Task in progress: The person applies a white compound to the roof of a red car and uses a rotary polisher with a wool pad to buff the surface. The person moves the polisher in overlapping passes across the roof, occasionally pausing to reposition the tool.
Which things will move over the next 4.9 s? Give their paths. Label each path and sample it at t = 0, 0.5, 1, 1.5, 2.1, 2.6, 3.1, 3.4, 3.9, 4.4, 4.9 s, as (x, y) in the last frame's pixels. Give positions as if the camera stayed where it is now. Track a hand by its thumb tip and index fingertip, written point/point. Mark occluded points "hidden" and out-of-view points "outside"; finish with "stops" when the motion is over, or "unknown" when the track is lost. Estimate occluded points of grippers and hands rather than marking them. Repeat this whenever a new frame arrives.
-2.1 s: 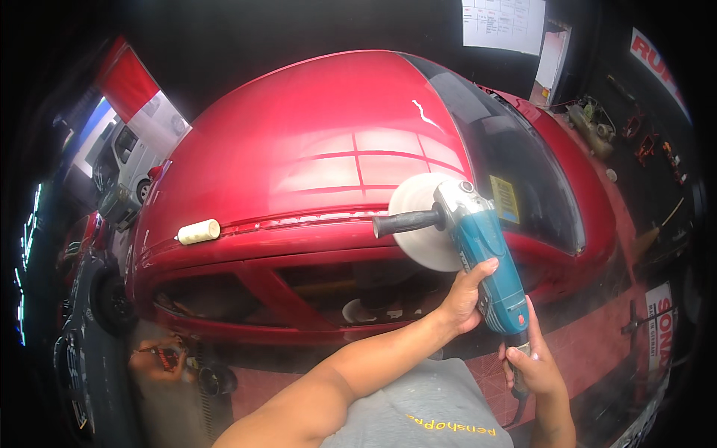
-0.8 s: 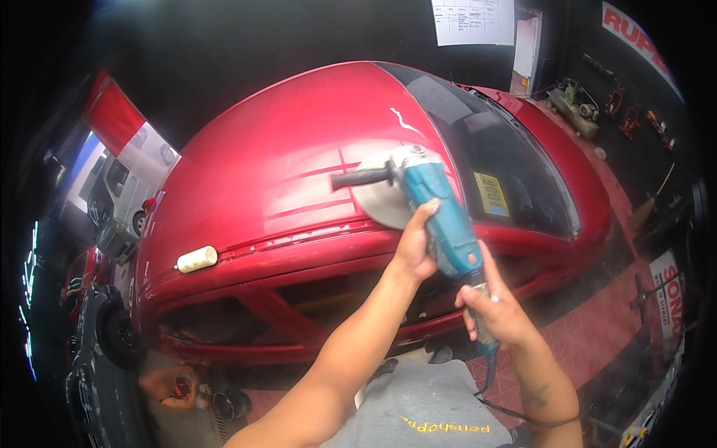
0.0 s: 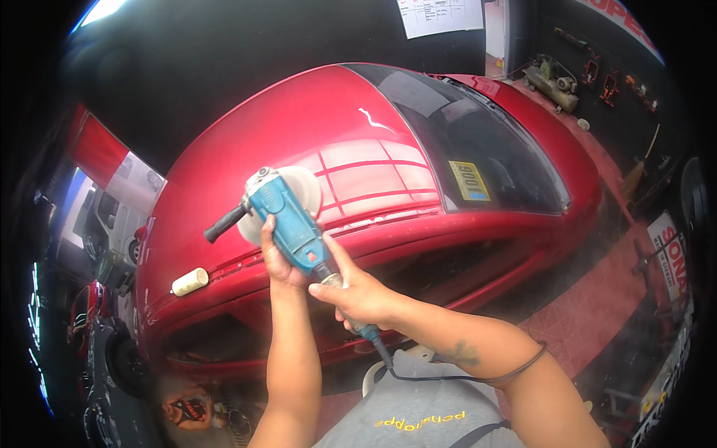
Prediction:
teal rotary polisher with wool pad: (281, 213) (366, 213) (381, 218) (282, 254) (432, 224) (274, 264) (354, 210) (406, 176) (286, 207) (342, 217) (426, 170)
left hand: (266, 219)/(303, 210) (363, 216)/(389, 209) (379, 225)/(406, 218) (268, 261)/(301, 241) (443, 234)/(460, 231) (264, 276)/(294, 253) (353, 217)/(378, 206) (403, 172)/(426, 174) (266, 210)/(302, 202) (332, 222)/(366, 214) (418, 161)/(437, 169)
right hand: (312, 289)/(332, 238) (418, 302)/(426, 246) (434, 312)/(440, 256) (347, 324)/(347, 265) (490, 320)/(494, 266) (346, 334)/(343, 276) (410, 300)/(419, 243) (435, 256)/(454, 214) (312, 281)/(331, 232) (393, 309)/(404, 256) (441, 240)/(453, 210)

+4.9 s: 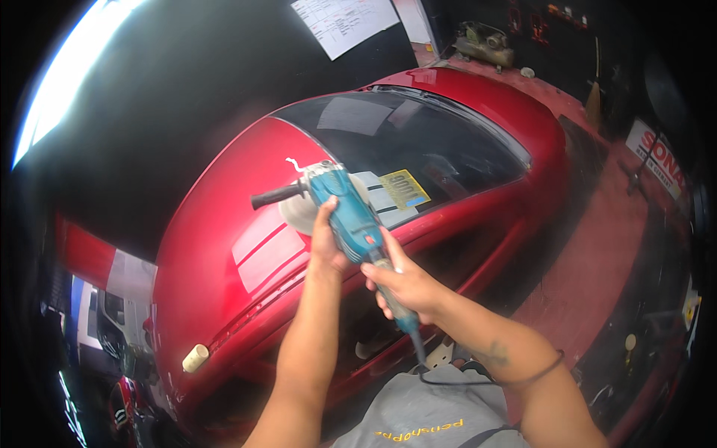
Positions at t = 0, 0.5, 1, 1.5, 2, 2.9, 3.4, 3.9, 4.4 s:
teal rotary polisher with wool pad: (337, 205) (350, 201) (348, 259) (304, 269) (353, 251) (350, 231) (337, 228) (330, 175) (302, 145)
left hand: (330, 198)/(356, 196) (341, 195)/(366, 195) (339, 267)/(370, 258) (292, 275)/(322, 259) (347, 259)/(373, 250) (362, 238)/(380, 230) (353, 232)/(369, 225) (356, 231)/(365, 227) (258, 311)/(250, 311)
right hand: (362, 271)/(379, 230) (383, 265)/(395, 225) (410, 342)/(410, 289) (366, 338)/(367, 287) (411, 339)/(413, 286) (413, 270)/(414, 282) (401, 298)/(412, 263) (395, 231)/(391, 192) (352, 175)/(350, 156)

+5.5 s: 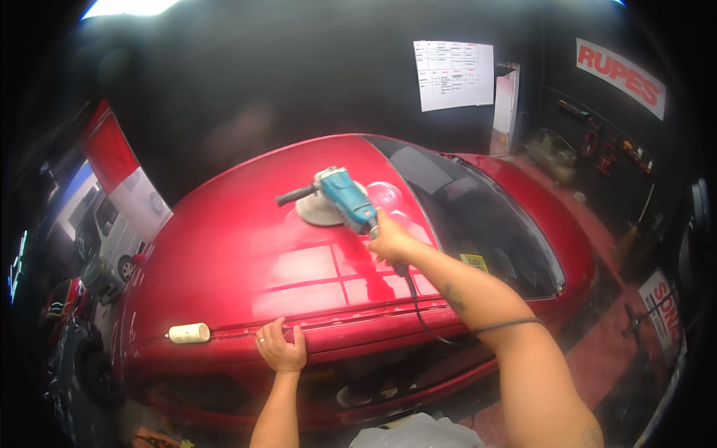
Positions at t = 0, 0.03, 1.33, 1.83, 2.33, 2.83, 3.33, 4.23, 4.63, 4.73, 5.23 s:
teal rotary polisher with wool pad: (341, 196) (345, 194) (422, 200) (436, 225) (394, 180) (356, 172) (334, 174) (310, 179) (293, 185) (301, 182) (358, 163)
right hand: (369, 248)/(376, 212) (374, 244)/(382, 209) (456, 249)/(457, 228) (478, 288)/(482, 252) (422, 219)/(425, 198) (388, 203)/(392, 178) (363, 201)/(366, 178) (344, 211)/(347, 172) (336, 214)/(329, 179) (344, 214)/(337, 176) (388, 195)/(390, 163)

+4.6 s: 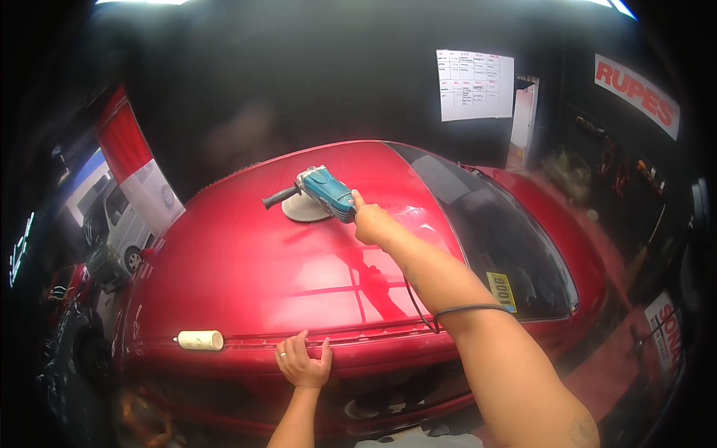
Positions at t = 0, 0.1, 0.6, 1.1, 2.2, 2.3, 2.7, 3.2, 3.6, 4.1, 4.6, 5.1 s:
teal rotary polisher with wool pad: (322, 192) (330, 189) (389, 173) (404, 176) (334, 209) (346, 206) (431, 208) (389, 219) (329, 231) (443, 228) (374, 241) (360, 243)
right hand: (365, 225)/(359, 188) (374, 226)/(368, 186) (418, 209)/(421, 175) (436, 211)/(440, 177) (388, 247)/(383, 199) (397, 248)/(394, 200) (464, 260)/(474, 217) (438, 275)/(441, 222) (388, 276)/(380, 225) (478, 288)/(489, 238) (435, 299)/(435, 243) (427, 298)/(421, 243)

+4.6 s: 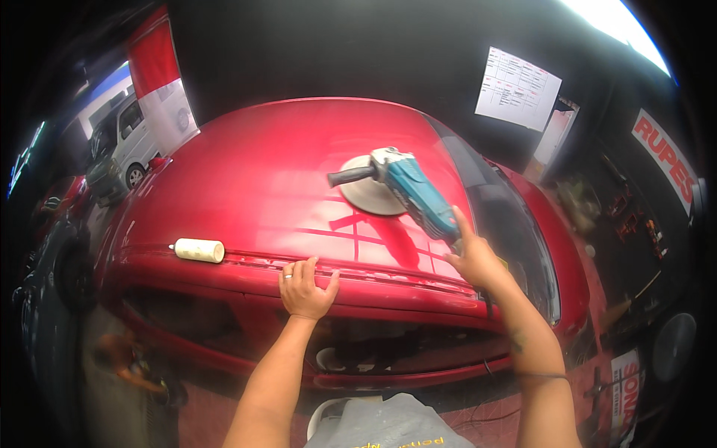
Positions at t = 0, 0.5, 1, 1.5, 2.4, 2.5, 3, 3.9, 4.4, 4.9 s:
teal rotary polisher with wool pad: (407, 188) (393, 186) (457, 183) (364, 152) (439, 145) (434, 141) (389, 125) (416, 131) (455, 143) (463, 155)
right hand: (448, 259)/(461, 206) (442, 256)/(450, 203) (480, 245)/(498, 205) (404, 206)/(413, 159) (454, 186)/(472, 157) (445, 179)/(464, 151) (414, 162)/(419, 131) (428, 167)/(446, 140) (466, 172)/(480, 156) (477, 191)/(495, 172)

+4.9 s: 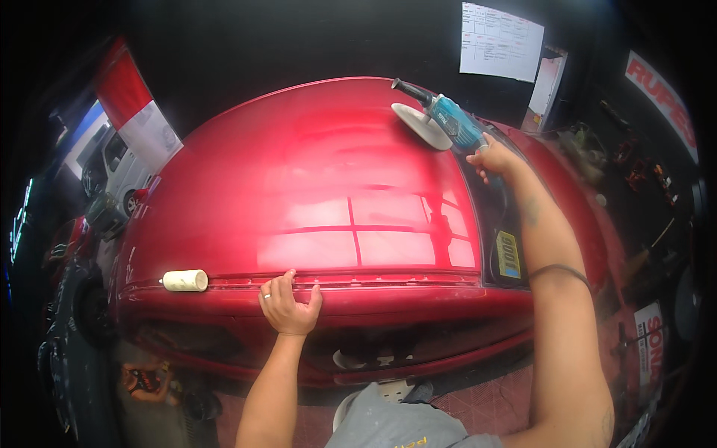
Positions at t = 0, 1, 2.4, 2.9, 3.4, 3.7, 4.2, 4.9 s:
teal rotary polisher with wool pad: (447, 121) (498, 220) (442, 117) (489, 188) (490, 224) (465, 169) (433, 115) (451, 144)
right hand: (469, 160)/(486, 134) (524, 312)/(545, 261) (471, 157)/(484, 130) (519, 267)/(536, 218) (521, 316)/(544, 262) (497, 244)/(515, 195) (458, 155)/(472, 122) (486, 209)/(501, 165)

